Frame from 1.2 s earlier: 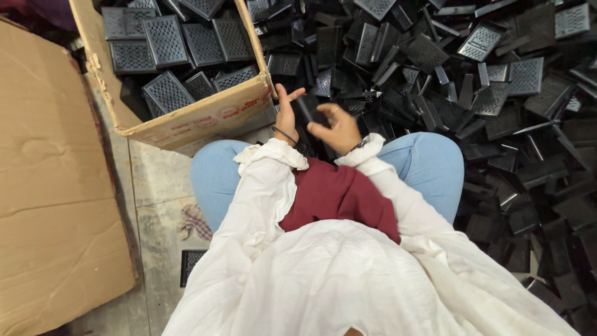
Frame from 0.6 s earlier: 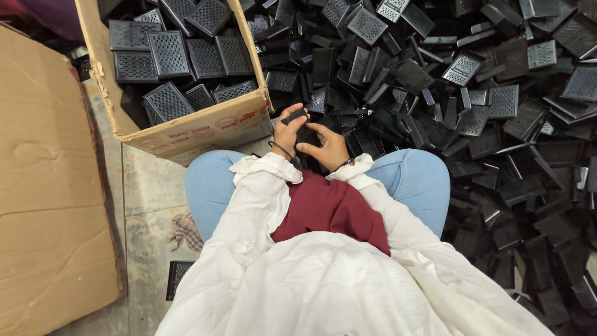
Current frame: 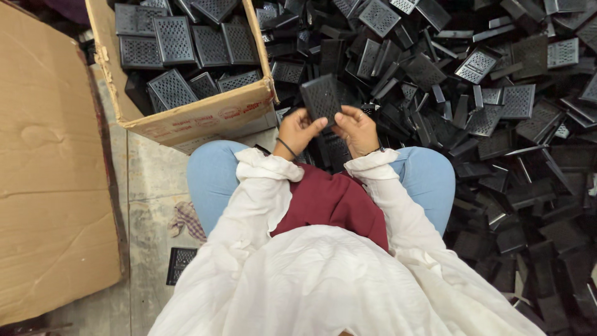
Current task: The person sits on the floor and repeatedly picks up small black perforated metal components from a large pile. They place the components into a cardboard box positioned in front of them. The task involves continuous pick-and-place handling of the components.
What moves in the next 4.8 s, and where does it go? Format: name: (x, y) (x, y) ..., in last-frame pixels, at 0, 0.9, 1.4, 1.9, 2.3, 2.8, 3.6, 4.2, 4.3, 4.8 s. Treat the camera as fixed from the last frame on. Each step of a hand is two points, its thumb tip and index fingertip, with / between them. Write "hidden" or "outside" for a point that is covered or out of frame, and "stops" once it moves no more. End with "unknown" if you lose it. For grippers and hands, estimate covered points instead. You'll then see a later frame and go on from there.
black rectangular case half: hidden (337, 114) (312, 139) (298, 135) (308, 140) (302, 147) (305, 128) (315, 112) (312, 98) hidden
black perforated lid: hidden hidden hidden (378, 76) (348, 102) (323, 128) (311, 129) (315, 110) (312, 96) hidden
left hand: (324, 121)/(320, 116) (308, 108)/(302, 107) (326, 123)/(325, 108) (306, 107)/(301, 100) (310, 108)/(320, 118) (314, 120)/(315, 122) (316, 111)/(312, 100) (318, 115)/(316, 109) (313, 103)/(309, 103) (313, 106)/(311, 107)
right hand: (342, 115)/(342, 108) (343, 110)/(340, 100) (325, 124)/(325, 116) (370, 86)/(387, 57) (359, 102)/(360, 95) (332, 149)/(328, 129) (307, 139)/(314, 122) (334, 121)/(335, 116) (340, 120)/(338, 114) (323, 137)/(324, 116)

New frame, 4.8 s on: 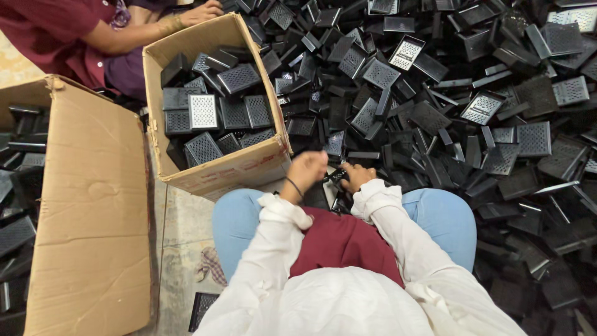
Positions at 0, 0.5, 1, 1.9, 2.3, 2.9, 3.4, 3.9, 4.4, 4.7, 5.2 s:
black rectangular case half: hidden (342, 171) (337, 170) (318, 169) (319, 179) (316, 183) (319, 181) (322, 181) (322, 182) (321, 180) (327, 184)
black perforated lid: hidden hidden hidden hidden hidden hidden hidden hidden (442, 128) (421, 126) (335, 172)
left hand: (324, 155)/(323, 156) (331, 165)/(323, 164) (328, 155)/(333, 147) (311, 152)/(314, 145) (316, 155)/(314, 150) (312, 151)/(312, 151) (321, 150)/(320, 151) (325, 151)/(324, 154) (326, 150)/(324, 153) (329, 156)/(325, 151) (329, 150)/(336, 156)
right hand: (339, 182)/(338, 162) (356, 165)/(357, 161) (344, 156)/(343, 152) (366, 188)/(367, 167) (383, 151)/(385, 149) (357, 189)/(354, 182) (405, 164)/(414, 158) (411, 170)/(436, 140) (412, 164)/(430, 139) (428, 136)/(436, 119) (331, 171)/(331, 162)

